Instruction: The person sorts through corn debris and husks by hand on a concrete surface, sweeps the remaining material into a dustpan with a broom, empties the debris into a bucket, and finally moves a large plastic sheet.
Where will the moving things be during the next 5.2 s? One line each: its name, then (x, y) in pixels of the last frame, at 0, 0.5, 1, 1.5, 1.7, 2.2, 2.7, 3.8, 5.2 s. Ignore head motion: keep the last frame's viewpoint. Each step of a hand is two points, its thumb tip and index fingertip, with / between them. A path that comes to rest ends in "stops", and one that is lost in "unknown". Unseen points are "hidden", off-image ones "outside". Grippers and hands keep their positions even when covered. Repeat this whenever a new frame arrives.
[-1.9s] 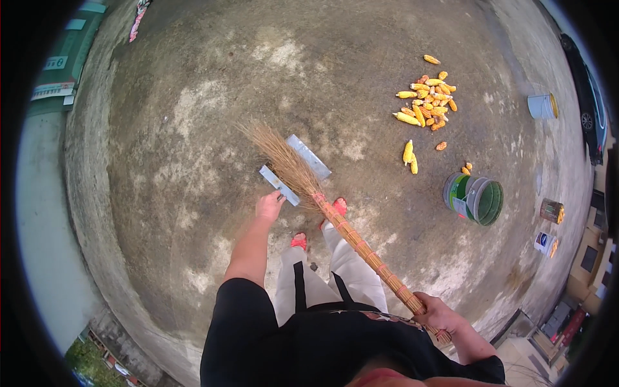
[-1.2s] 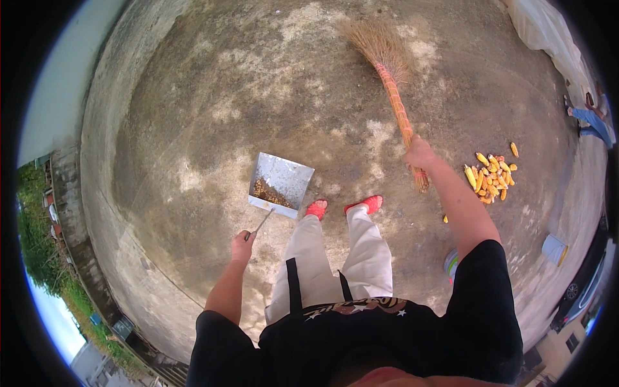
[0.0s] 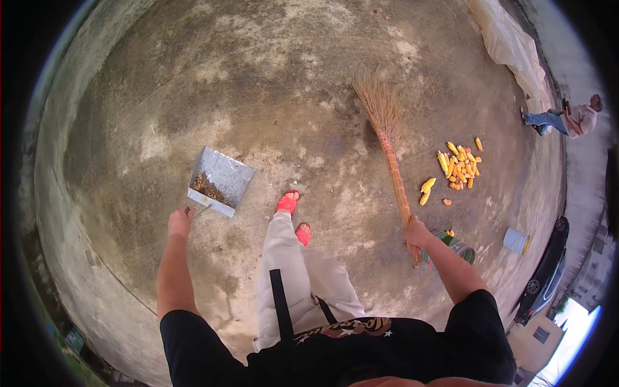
straw broom: (386, 145) (278, 234) (259, 107) (268, 284) (330, 270) (295, 304) (386, 331) (369, 369) (430, 376)
long-handled metal dustpan: (221, 181) (203, 191) (200, 236) (198, 249) (210, 252) (229, 254) (318, 287) (499, 293) (487, 301)
left hand: (194, 210)/(189, 210) (192, 218)/(188, 219) (192, 266)/(189, 268) (190, 280)/(189, 280) (193, 286)/(190, 286) (202, 275)/(199, 270) (296, 301)/(295, 296) (462, 312)/(463, 310) (522, 285)/(521, 283)
right hand: (405, 234)/(411, 227) (386, 329)/(386, 308) (320, 185)/(322, 172) (380, 349)/(376, 335) (383, 372)/(386, 361) (328, 374)/(329, 366) outside (350, 380)/(348, 380) outside

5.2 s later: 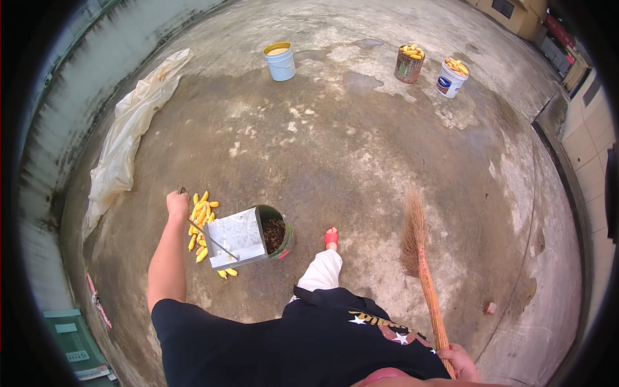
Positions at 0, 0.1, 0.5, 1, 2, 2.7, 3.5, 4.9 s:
straw broom: (423, 263) (420, 238) (393, 156) (381, 70) (390, 123) (360, 96) (255, 132) (215, 137)
long-handled metal dustpan: (237, 237) (241, 225) (277, 145) (324, 137) (326, 136) (281, 122) (252, 227) (169, 161)
left hand: (185, 195)/(185, 197) (181, 178)/(182, 179) (260, 130)/(258, 131) (313, 112)/(310, 115) (331, 114)/(329, 118) (279, 88)/(269, 99) (256, 144)/(255, 150) (157, 133)/(158, 135)
right hand: (437, 352)/(433, 352) (435, 318)/(434, 319) (425, 178)/(427, 182) (400, 70)/(400, 68) (437, 67)/(429, 68) (397, 73)/(392, 72) (287, 66)/(283, 71) (166, 127)/(172, 133)

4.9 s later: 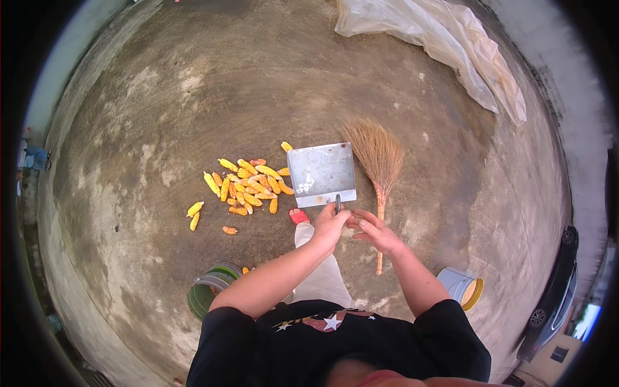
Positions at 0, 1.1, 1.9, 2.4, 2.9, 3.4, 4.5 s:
long-handled metal dustpan: (322, 174) (295, 187) stops
green and grey bucket: (213, 289) (213, 289) (207, 288) (202, 262) (202, 268) (209, 269) (205, 259)
pair of small corn cobs: (246, 270) (246, 270) (226, 244) (192, 267) (210, 265) (210, 265) hidden
pair of yellow corn cobs: (194, 215) (194, 215) (194, 215) (194, 215) (192, 222) (194, 264) hidden
yellow and orange corn cob pair: hidden (213, 187) (213, 187) (213, 187) (213, 187) hidden (179, 264)
left hand: (347, 212)/(347, 208) (237, 318)/(251, 320) (222, 314)/(221, 313) (210, 291)/(209, 289) (209, 298)/(206, 298) (205, 304)/(206, 301) (243, 216)/(240, 215)
right hand: (363, 224)/(359, 214) (324, 181)/(320, 176) (237, 243)/(228, 241) (178, 246)/(164, 241) (197, 220)/(191, 214) (188, 262)/(176, 268) (175, 251)/(163, 242)

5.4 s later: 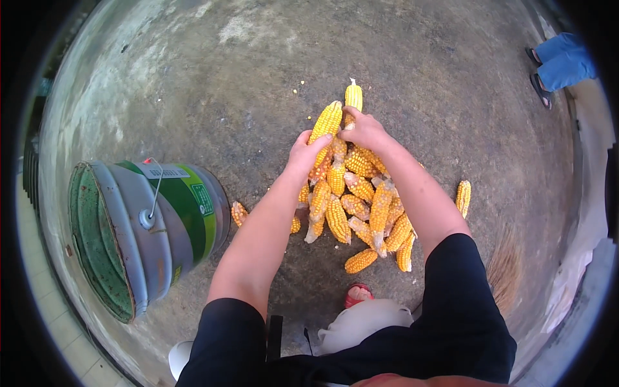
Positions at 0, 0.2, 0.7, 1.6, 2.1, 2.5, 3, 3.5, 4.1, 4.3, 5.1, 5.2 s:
bunch of corn cobs: hidden hidden hidden (337, 171) (295, 188) (289, 195) (90, 275) hidden hidden hidden hidden hidden
short orange corn cob: (239, 214) (239, 214) (239, 214) (239, 214) (239, 214) (239, 214) (239, 214) (274, 203) (295, 171) (64, 261) hidden hidden
half-bare corn cob: hidden hidden hidden hidden hidden hidden (278, 266) (278, 266) (291, 255) (292, 267) hidden hidden
bunch of corn cobs: hidden hidden hidden hidden hidden (412, 190) (412, 190) (412, 190) (412, 190) (412, 190) (411, 196) (424, 209)
right hand: (342, 133)/(349, 112) (337, 152)/(339, 138) (64, 255)/(39, 222) (342, 186)/(353, 167) (300, 194)/(302, 173) (294, 195)/(295, 177) (84, 269)/(71, 206) (293, 213)/(285, 198) (286, 194)/(285, 150) (103, 292)/(64, 235) (405, 187)/(419, 156) (418, 197)/(424, 166)

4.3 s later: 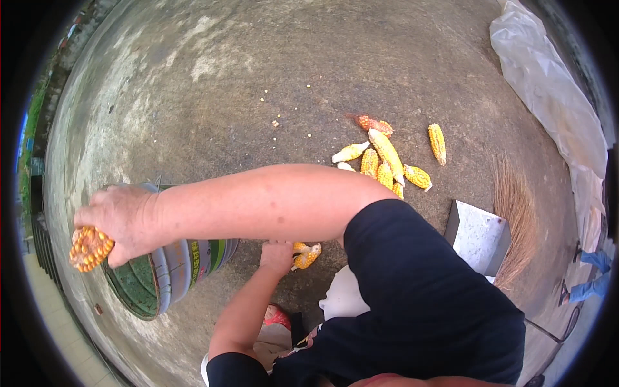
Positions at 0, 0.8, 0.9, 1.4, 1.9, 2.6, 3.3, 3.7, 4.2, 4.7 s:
bunch of corn cobs: (384, 150) (385, 155) (399, 160) (362, 183) (38, 207) hidden hidden hidden hidden hidden
bunch of corn cobs: (437, 143) (437, 143) (437, 143) (437, 143) (437, 143) (437, 144) (397, 210) (358, 227) (261, 183) hidden
left hand: (291, 250)/(292, 235) (334, 171)/(326, 144) (344, 172)/(336, 147) (352, 173)/(339, 161) (61, 236)/(45, 221) (318, 254)/(332, 226) (334, 243)/(336, 219) (347, 229)/(343, 208) (248, 201)/(227, 151) (106, 287)/(86, 269)
right hand: (126, 259)/(95, 215) (379, 151)/(384, 122) (392, 154)/(390, 128) (366, 182)/(372, 163) (89, 241)/(63, 136) (432, 160)/(443, 152) (400, 219)/(406, 200) (370, 226)/(372, 209) (272, 179)/(268, 143) (234, 227)/(225, 206)

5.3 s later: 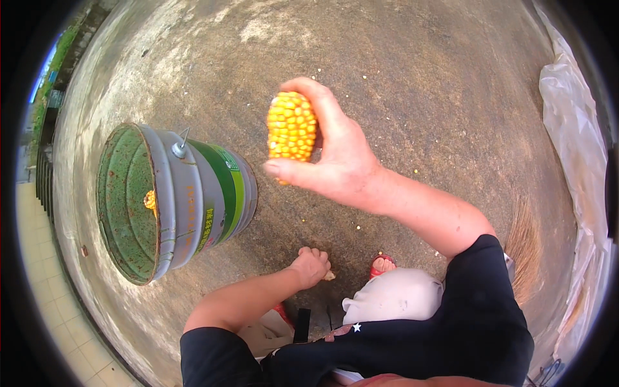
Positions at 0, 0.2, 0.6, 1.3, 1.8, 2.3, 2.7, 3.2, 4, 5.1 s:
straw broom: (523, 253) (523, 253) (523, 253) (523, 253) (466, 328) (481, 333) hidden (578, 290) (576, 315) (328, 112)
long-handled metal dustpan: (483, 272) (483, 272) (483, 272) (483, 272) (491, 297) (488, 289) (490, 291) (463, 273) (405, 326) (318, 309)
stubby orange corn cob: (291, 131) (73, 220) (105, 187) hidden hidden hidden hidden hidden hidden hidden
small white-tipped corn cob: (327, 275) (322, 277) (135, 265) hidden hidden hidden hidden hidden hidden hidden
left hand: (317, 273)/(319, 267) (304, 285)/(308, 271) (159, 286)/(141, 252) outside unknown
right hand: (272, 172)/(292, 99) (100, 233)/(72, 183) (121, 142)/(124, 127) outside (409, 361)/(414, 361) outside outside (570, 304)/(567, 306) outside (492, 236)/(490, 217)

